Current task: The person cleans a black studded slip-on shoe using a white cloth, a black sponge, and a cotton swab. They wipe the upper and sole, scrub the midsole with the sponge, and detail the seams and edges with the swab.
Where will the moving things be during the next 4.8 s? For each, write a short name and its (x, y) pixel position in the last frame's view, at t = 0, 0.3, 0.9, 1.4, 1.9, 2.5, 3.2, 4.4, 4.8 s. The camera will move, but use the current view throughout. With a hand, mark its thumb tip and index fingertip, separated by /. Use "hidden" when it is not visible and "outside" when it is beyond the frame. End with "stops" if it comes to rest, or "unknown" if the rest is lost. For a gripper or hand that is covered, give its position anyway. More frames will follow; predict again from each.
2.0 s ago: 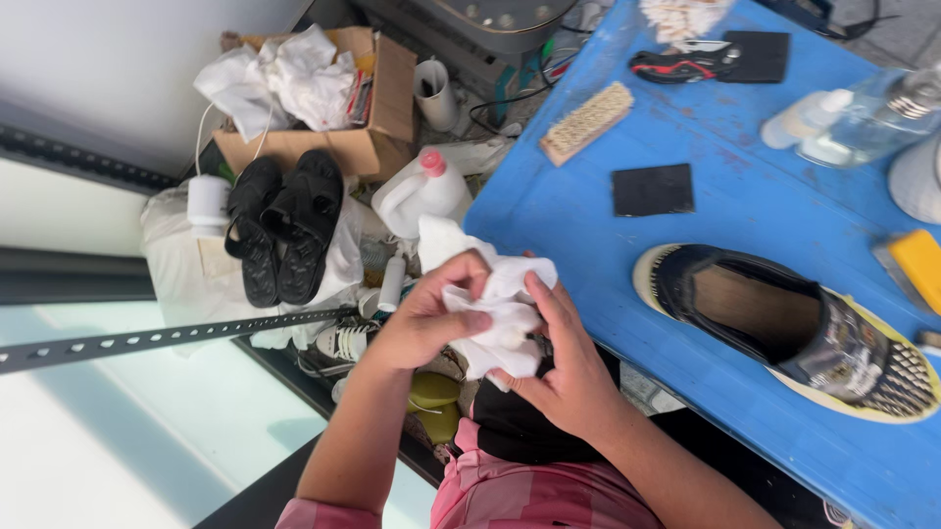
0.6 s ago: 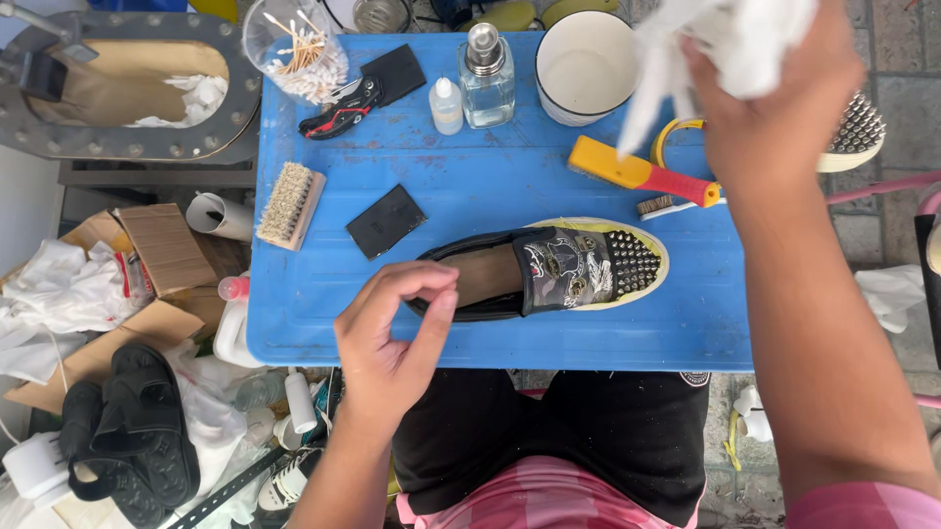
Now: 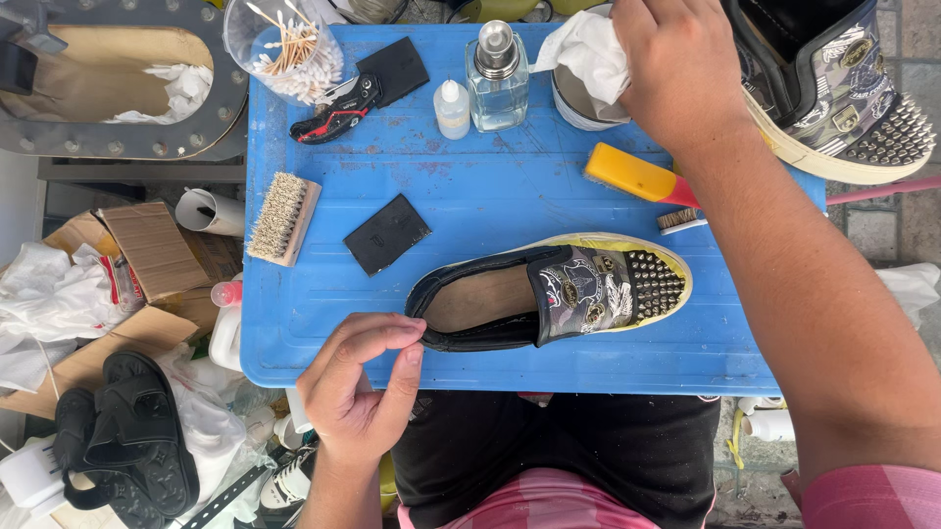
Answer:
black studded slip-on shoe with yellow-taped sole: (547, 294) (547, 294) (556, 299) (575, 307) (609, 306) (594, 313) (599, 308) (600, 313) (615, 295)
crumpled white cloth: (591, 59) (615, 48) (641, 124) (811, 335) (566, 398) (691, 338) (647, 343) (718, 309) (531, 407)
left hand: (419, 341)/(409, 335) (436, 355)/(423, 344) (531, 376)/(498, 354) (540, 328)/(507, 326) (572, 325)/(529, 330) (578, 330)/(529, 338) (574, 324)/(548, 311) (570, 324)/(553, 308) (559, 329)/(541, 312)
right hand: (646, 71)/(631, 36) (642, 60)/(660, 16) (684, 137)/(671, 93) (759, 314)/(854, 302) (586, 380)/(591, 367) (666, 321)/(714, 312) (623, 324)/(669, 328) (692, 304)/(740, 300) (522, 402)/(541, 385)

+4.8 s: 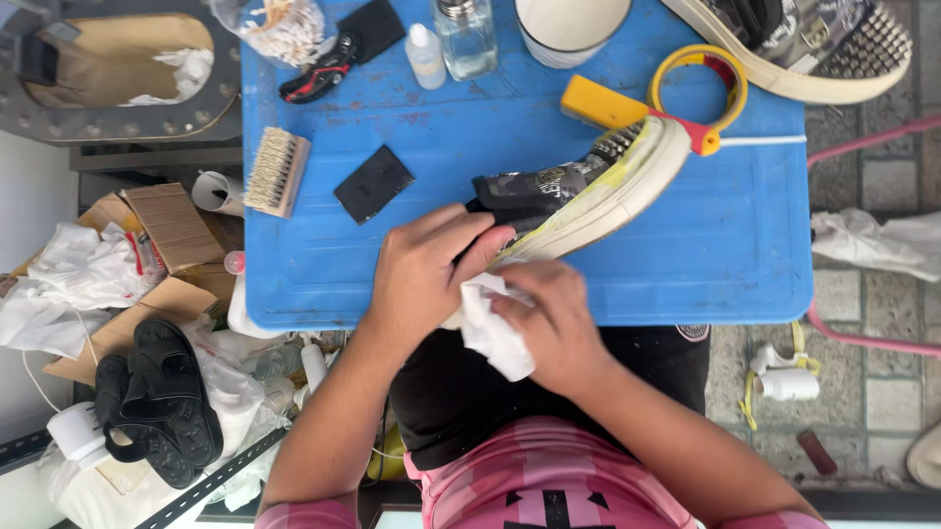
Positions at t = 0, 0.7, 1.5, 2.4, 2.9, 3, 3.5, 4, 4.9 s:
black studded slip-on shoe with yellow-taped sole: (566, 206) (526, 178) (536, 185) (597, 170) (592, 163) (588, 161) (508, 230) (444, 251) (491, 210)
crumpled white cloth: (496, 326) (498, 298) (491, 347) (739, 323) (756, 331) (744, 330) (725, 266) (690, 249) (644, 208)
left hand: (509, 239)/(491, 225) (451, 227)/(445, 216) (468, 275)/(448, 244) (755, 258)/(684, 283) (768, 234)/(702, 262) (760, 230)/(692, 262) (693, 301)/(641, 236) (617, 215)/(575, 218) (527, 271)/(534, 147)
right hand: (490, 325)/(501, 302) (478, 309)/(491, 286) (485, 337)/(486, 321) (693, 321)/(752, 304) (691, 320)/(769, 324) (697, 298)/(769, 311) (674, 255)/(733, 241) (657, 248)/(698, 222) (626, 214)/(643, 179)

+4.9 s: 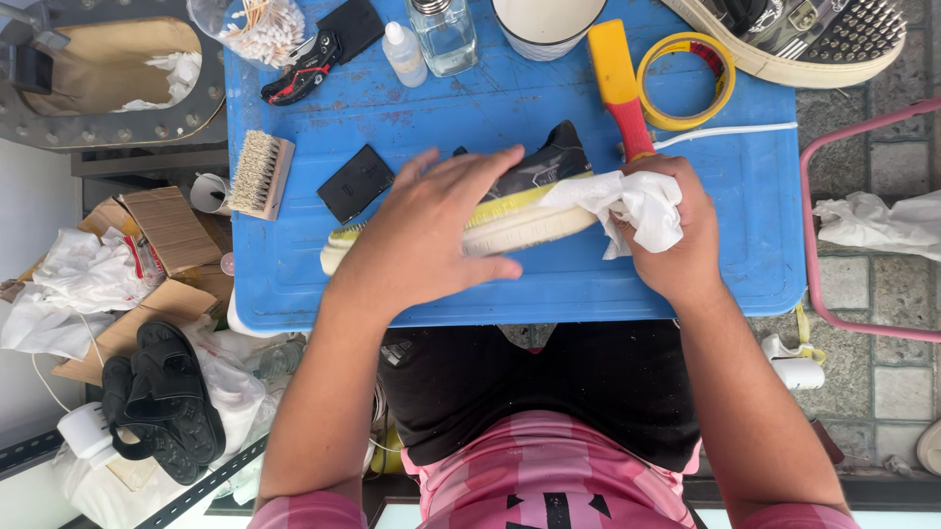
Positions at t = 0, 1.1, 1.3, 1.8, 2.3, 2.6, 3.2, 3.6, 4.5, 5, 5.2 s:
black studded slip-on shoe with yellow-taped sole: (485, 209) (490, 231) (481, 224) (494, 212) (483, 226) (488, 223) (476, 204) stops
crumpled white cloth: (632, 209) (572, 217) (466, 252) (466, 253) (539, 225) (358, 313) (669, 265) (501, 351) (307, 505) (323, 478) (323, 478)
left hand: (511, 276)/(514, 151) (493, 266)/(519, 157) (500, 257)/(517, 151) (438, 220)/(486, 131) (359, 173)/(473, 120) (340, 156)/(471, 118) (533, 288)/(526, 203) (522, 391)/(522, 306) (343, 475)/(341, 460) (272, 500)/(266, 487) (262, 496)/(230, 497)
right hand: (614, 214)/(631, 179) (563, 221)/(587, 201) (487, 264)/(508, 238) (493, 253)/(512, 229) (549, 215)/(575, 199) (423, 357)/(426, 320) (700, 277)/(652, 226) (556, 322)/(529, 295) (361, 425)/(338, 407) (372, 400)/(358, 396) (380, 399)/(369, 397)

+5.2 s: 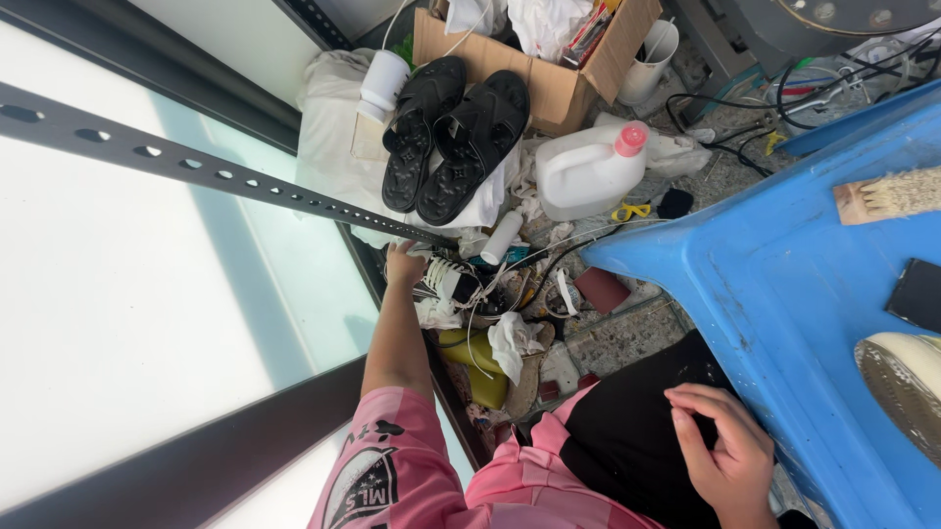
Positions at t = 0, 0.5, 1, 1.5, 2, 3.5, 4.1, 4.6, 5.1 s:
black studded slip-on shoe with yellow-taped sole: (906, 385) (906, 385) (906, 385) (906, 385) (906, 385) (915, 473) (927, 466) (933, 470) outside
white cloth with long trailing end: (376, 237) (405, 239) (678, 393) outside outside outside outside outside outside
left hand: (427, 250)/(416, 221) (438, 265)/(431, 261) (633, 389)/(665, 383) outside outside outside outside outside outside
right hand: (677, 409)/(676, 397) (682, 409)/(682, 394) (663, 439)/(724, 367) outside outside outside outside outside outside

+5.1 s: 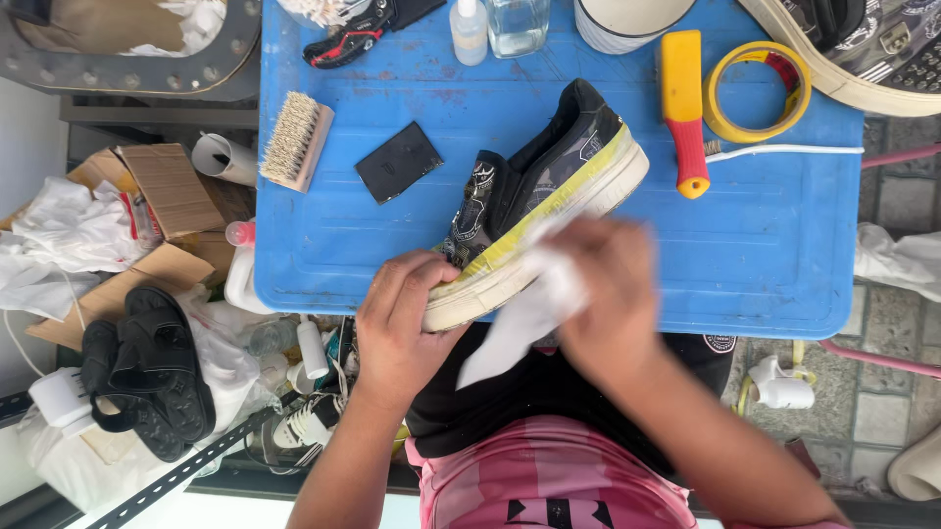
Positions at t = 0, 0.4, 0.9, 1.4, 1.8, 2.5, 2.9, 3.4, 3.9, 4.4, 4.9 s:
black studded slip-on shoe with yellow-taped sole: (537, 206) (535, 204) (544, 210) (538, 198) (536, 210) (535, 218) (519, 216) (519, 214) (535, 215) (543, 213) (548, 215)
white cloth with long trailing end: (541, 294) (526, 305) (491, 323) (475, 302) (618, 198) (574, 228) (574, 231) (605, 213) (491, 321) (536, 311) (556, 304)
left hand: (473, 307)/(449, 273) (473, 309)/(447, 273) (470, 307)/(446, 270) (470, 303)/(444, 266) (474, 308)/(452, 273) (469, 306)/(447, 274) (470, 307)/(442, 273) (462, 305)/(419, 251) (472, 313)/(437, 280) (487, 317)/(457, 291) (494, 316)/(461, 287)
right hand: (559, 285)/(547, 249) (537, 283)/(532, 260) (494, 328)/(492, 305) (484, 331)/(480, 294) (618, 190)/(618, 179) (562, 218)/(568, 208) (566, 197)/(575, 191) (617, 151)/(631, 148) (486, 313)/(495, 298) (534, 293)/(543, 291) (556, 284)/(566, 286)

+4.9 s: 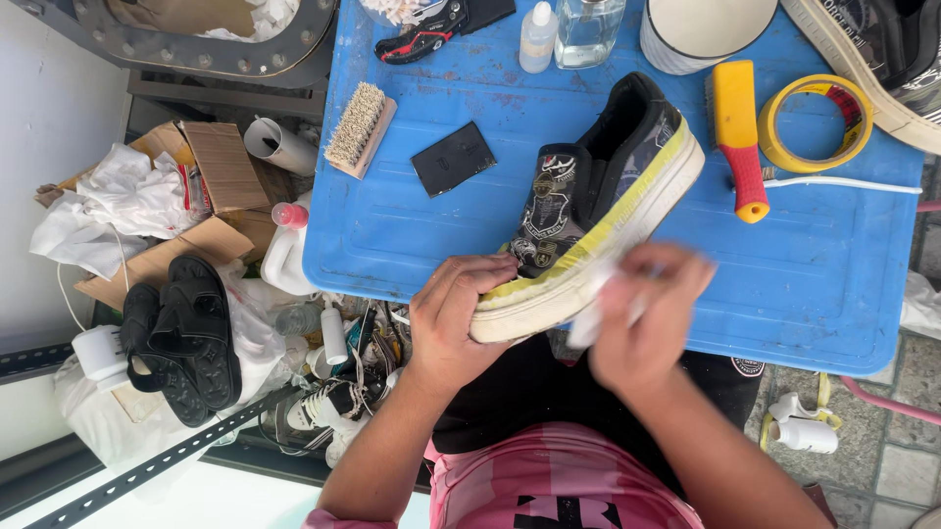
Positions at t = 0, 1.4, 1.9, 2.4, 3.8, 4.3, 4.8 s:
black studded slip-on shoe with yellow-taped sole: (595, 213) (562, 207) (559, 205) (562, 187) (575, 197) (549, 232) (516, 187)
white cloth with long trailing end: (600, 301) (586, 273) (666, 249) (673, 235) (695, 252) (717, 313) (651, 273)
left hand: (534, 308)/(507, 275) (498, 296)/(465, 270) (475, 284)/(453, 244) (467, 282)/(457, 203) (627, 277)/(678, 129) (562, 295)/(649, 169) (584, 263)/(655, 158)
right hand: (603, 282)/(613, 285) (601, 228)/(610, 222) (692, 185)/(706, 189) (709, 163)/(718, 156) (719, 252)/(741, 218) (705, 307)/(720, 279) (643, 268)/(658, 234)

